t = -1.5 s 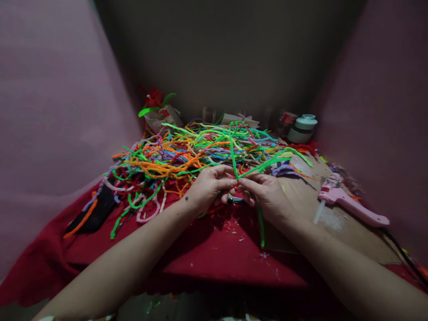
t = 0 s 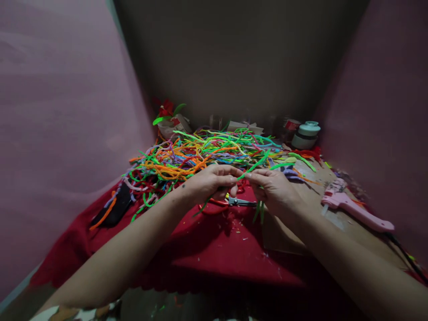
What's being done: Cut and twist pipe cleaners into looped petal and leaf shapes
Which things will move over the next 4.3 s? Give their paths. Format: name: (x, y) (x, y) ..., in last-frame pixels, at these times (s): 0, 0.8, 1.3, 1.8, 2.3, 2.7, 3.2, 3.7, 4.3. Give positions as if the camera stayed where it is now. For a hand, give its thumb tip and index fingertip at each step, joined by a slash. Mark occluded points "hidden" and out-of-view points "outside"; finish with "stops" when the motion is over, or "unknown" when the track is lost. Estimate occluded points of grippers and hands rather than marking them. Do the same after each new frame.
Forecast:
green pipe cleaner bunch: (242, 177) (240, 176) (231, 171) (227, 180) (225, 176) (234, 177) (236, 176) (239, 177) (240, 181)
left hand: (238, 178)/(244, 177) (245, 179)/(242, 186) (221, 145)/(221, 148) (211, 144)/(213, 146) (215, 149)/(217, 150) (233, 161)/(232, 164) (236, 167)/(233, 164) (236, 171)/(234, 169) (238, 182)/(243, 180)
right hand: (244, 175)/(256, 183) (238, 192)/(244, 200) (239, 185)/(231, 190) (235, 202)/(229, 209) (241, 211)/(235, 215) (235, 180)/(235, 182) (239, 180)/(244, 186) (242, 180)/(246, 184) (243, 184)/(244, 184)

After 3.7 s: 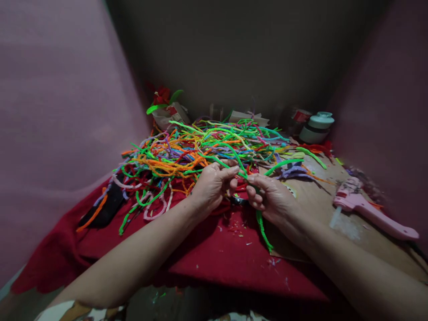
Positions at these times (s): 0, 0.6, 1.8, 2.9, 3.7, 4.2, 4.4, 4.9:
green pipe cleaner bunch: (243, 176) (245, 181) (245, 193) (244, 198) (243, 185) (235, 181) (235, 180) (232, 179)
left hand: (241, 169)/(238, 166) (243, 182)/(248, 179) (241, 196)/(228, 206) (254, 204)/(241, 204) (244, 184)/(230, 193) (230, 173)/(219, 179) (232, 173)/(221, 179) (230, 173)/(216, 179)
right hand: (248, 179)/(251, 183) (248, 185)/(250, 184) (250, 200)/(253, 204) (252, 202)/(260, 208) (249, 194)/(249, 205) (255, 206)/(257, 217) (261, 212)/(258, 221) (275, 249)/(258, 208)

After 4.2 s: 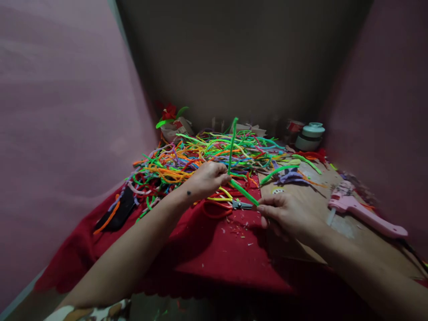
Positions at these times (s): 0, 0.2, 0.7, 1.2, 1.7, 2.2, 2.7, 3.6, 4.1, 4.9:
green pipe cleaner bunch: (235, 185) (235, 183) (232, 183) (234, 190) (238, 187) (242, 193) (241, 196) (244, 205) (244, 199) (239, 192)
left hand: (231, 178)/(221, 183) (232, 178)/(223, 183) (230, 177)/(218, 183) (233, 182)/(224, 189) (237, 186)/(235, 190) (238, 187)/(235, 192) (233, 179)/(233, 182) (238, 178)/(234, 185) (233, 174)/(237, 179) (243, 186)/(233, 196)
right hand: (254, 207)/(256, 218) (259, 211)/(257, 220) (272, 244)/(256, 208) (257, 187)/(250, 191) (234, 190)/(239, 203) (241, 184)/(239, 190) (233, 187)/(235, 200) (231, 196)/(232, 202) (238, 197)/(237, 206) (237, 201)/(240, 212)

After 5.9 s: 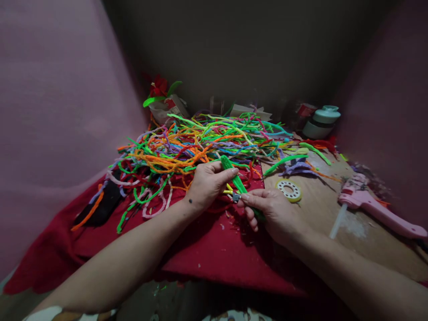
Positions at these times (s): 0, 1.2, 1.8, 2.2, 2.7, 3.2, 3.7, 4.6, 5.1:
green pipe cleaner bunch: (240, 186) (239, 195) (244, 191) (241, 179) (244, 183) (244, 183) (244, 181) (251, 190) (244, 179)
left hand: (238, 169)/(231, 178) (243, 197)/(239, 204) (239, 190)/(239, 195) (237, 181)/(236, 184) (241, 184)/(240, 188) (242, 185)/(241, 188) (240, 184)/(242, 190) (248, 197)/(246, 199) (242, 184)/(242, 187)
right hand: (240, 194)/(240, 208) (243, 199)/(249, 210) (250, 195)/(251, 200) (254, 183)/(254, 185) (253, 187)/(256, 189) (251, 188)/(254, 192) (255, 187)/(259, 187) (254, 191)/(252, 192) (249, 189)/(250, 190)

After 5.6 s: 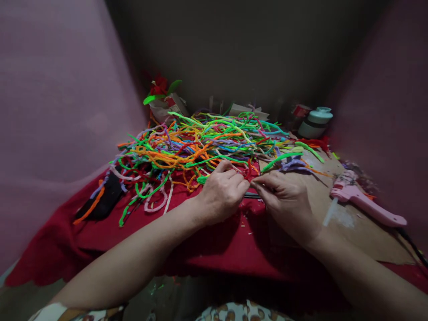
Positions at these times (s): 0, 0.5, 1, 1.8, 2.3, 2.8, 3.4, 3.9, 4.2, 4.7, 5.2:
green pipe cleaner bunch: (245, 184) (247, 193) (244, 163) (243, 172) (243, 172) (243, 170) (242, 180) (248, 179) (260, 164) (267, 159) (273, 166)
left hand: (245, 185)/(240, 192) (245, 191)/(244, 197) (246, 172)/(242, 176) (249, 178)/(245, 182) (255, 179)/(250, 183) (251, 172)/(247, 178) (242, 158)/(228, 168) (244, 151)/(233, 164) (247, 143)/(242, 154) (272, 171)/(269, 180) (266, 180)/(259, 188)
right hand: (257, 183)/(251, 186) (251, 199)/(256, 208) (252, 177)/(252, 187) (245, 183)/(243, 191) (247, 186)/(249, 200) (247, 183)/(250, 198) (244, 187)/(249, 204) (247, 183)/(251, 196) (258, 170)/(256, 181) (262, 171)/(262, 168) (267, 164)/(263, 167)

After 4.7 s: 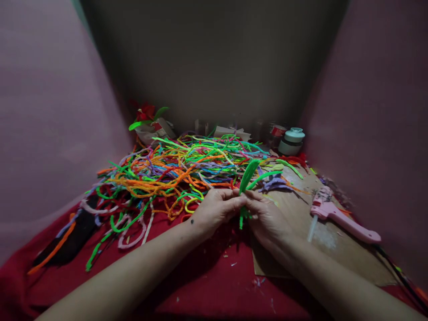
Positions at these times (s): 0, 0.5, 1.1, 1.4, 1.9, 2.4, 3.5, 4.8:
green pipe cleaner bunch: (245, 185) (250, 191) (255, 192) (255, 185) (250, 187) (249, 191) (249, 191) (265, 174)
left hand: (249, 197)/(249, 205) (246, 205)/(238, 215) (247, 208)/(237, 213) (248, 202)/(238, 209) (245, 203)/(234, 210) (242, 203)/(236, 213) (238, 198)/(235, 204) (258, 175)/(255, 176)
right hand: (240, 197)/(241, 193) (244, 190)/(241, 193) (266, 174)/(262, 181) (254, 184)/(250, 181) (251, 188)/(250, 189) (250, 192)/(254, 195) (254, 185)/(253, 187) (231, 243)/(222, 240)

